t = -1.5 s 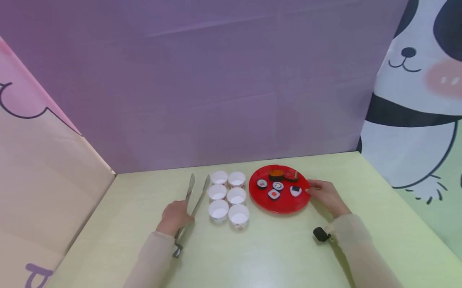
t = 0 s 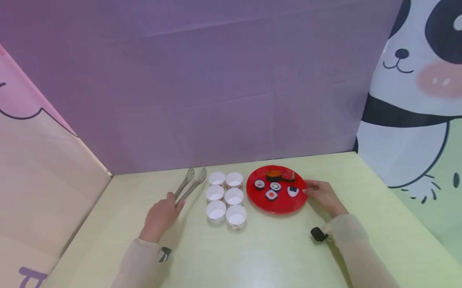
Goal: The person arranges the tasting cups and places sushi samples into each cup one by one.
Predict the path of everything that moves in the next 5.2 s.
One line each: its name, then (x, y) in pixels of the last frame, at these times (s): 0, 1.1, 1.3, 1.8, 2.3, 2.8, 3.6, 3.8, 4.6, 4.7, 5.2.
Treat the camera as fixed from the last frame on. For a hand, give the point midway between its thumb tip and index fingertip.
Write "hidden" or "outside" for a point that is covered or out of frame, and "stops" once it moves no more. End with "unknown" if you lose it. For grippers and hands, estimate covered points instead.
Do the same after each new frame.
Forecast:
metal serving tongs: (181, 197) (224, 191) (230, 190) (240, 193) (242, 198) (242, 199) (241, 197) (241, 198) (226, 190) (223, 190) (217, 191)
round black-wrapped sushi roll: (259, 185) (259, 185) (259, 185) (259, 185) (259, 185) (259, 185) (260, 184) (260, 183) (245, 174) (242, 172) (235, 174)
left hand: (179, 203) (222, 196) (229, 194) (237, 195) (239, 196) (239, 200) (238, 202) (239, 201) (223, 195) (220, 195) (213, 196)

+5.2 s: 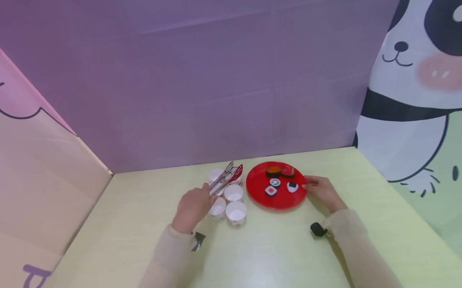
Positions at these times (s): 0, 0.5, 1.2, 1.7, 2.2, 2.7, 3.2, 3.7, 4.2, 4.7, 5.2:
metal serving tongs: (217, 187) (217, 187) (219, 183) (219, 184) (218, 184) (218, 182) (215, 182) (225, 185) (237, 195) (245, 200) (247, 201)
left hand: (213, 193) (214, 193) (214, 193) (214, 193) (214, 193) (213, 192) (212, 190) (223, 192) (236, 199) (243, 207) (245, 209)

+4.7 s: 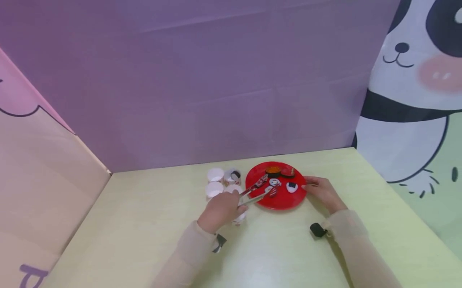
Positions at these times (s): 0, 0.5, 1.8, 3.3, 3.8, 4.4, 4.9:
metal serving tongs: (245, 200) (246, 201) (247, 202) (221, 191) (210, 186) (197, 185) (195, 186)
square sushi roll with orange center: (271, 191) (271, 191) (268, 189) (243, 174) (233, 168) (218, 168) (214, 170)
left hand: (243, 207) (245, 209) (245, 210) (221, 196) (210, 193) (197, 192) (195, 192)

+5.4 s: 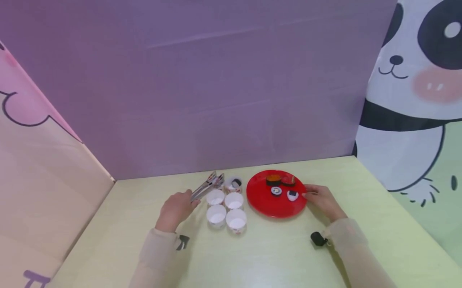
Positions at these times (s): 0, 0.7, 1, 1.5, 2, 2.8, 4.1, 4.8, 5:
metal serving tongs: (197, 194) (198, 193) (198, 193) (198, 193) (197, 193) (208, 193) (235, 202) (247, 207) (249, 207)
left hand: (196, 200) (197, 200) (197, 200) (197, 200) (195, 200) (209, 198) (236, 205) (245, 214) (247, 214)

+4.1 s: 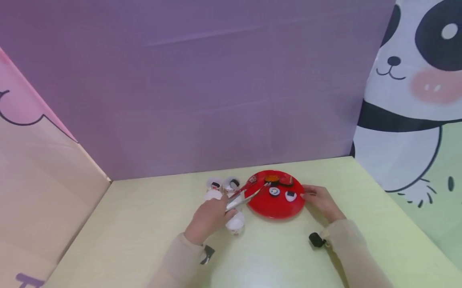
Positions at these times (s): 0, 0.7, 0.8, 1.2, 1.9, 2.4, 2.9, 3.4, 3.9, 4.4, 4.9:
metal serving tongs: (232, 202) (245, 208) (247, 208) (250, 208) (255, 206) (255, 206) (255, 206) (255, 206) (249, 207) (238, 206) (224, 208)
round sushi roll with patterned top: (274, 192) (274, 192) (274, 192) (274, 192) (274, 192) (274, 192) (274, 191) (275, 192) (271, 191) (262, 191) (251, 190)
left hand: (233, 206) (243, 214) (245, 215) (249, 215) (253, 213) (252, 213) (252, 212) (252, 213) (248, 212) (236, 212) (224, 214)

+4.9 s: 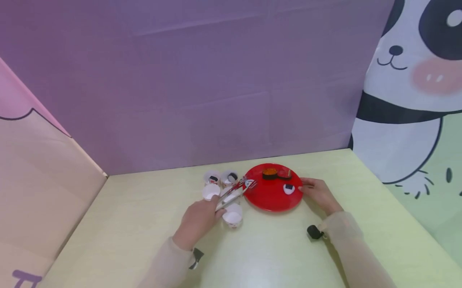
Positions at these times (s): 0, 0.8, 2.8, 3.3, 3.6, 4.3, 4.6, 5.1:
metal serving tongs: (223, 202) (206, 210) hidden (208, 207) (219, 205) (247, 202) (256, 202) (264, 203)
round sushi roll with patterned top: (249, 183) (233, 187) (231, 197) stops
left hand: (222, 207) (205, 216) unknown

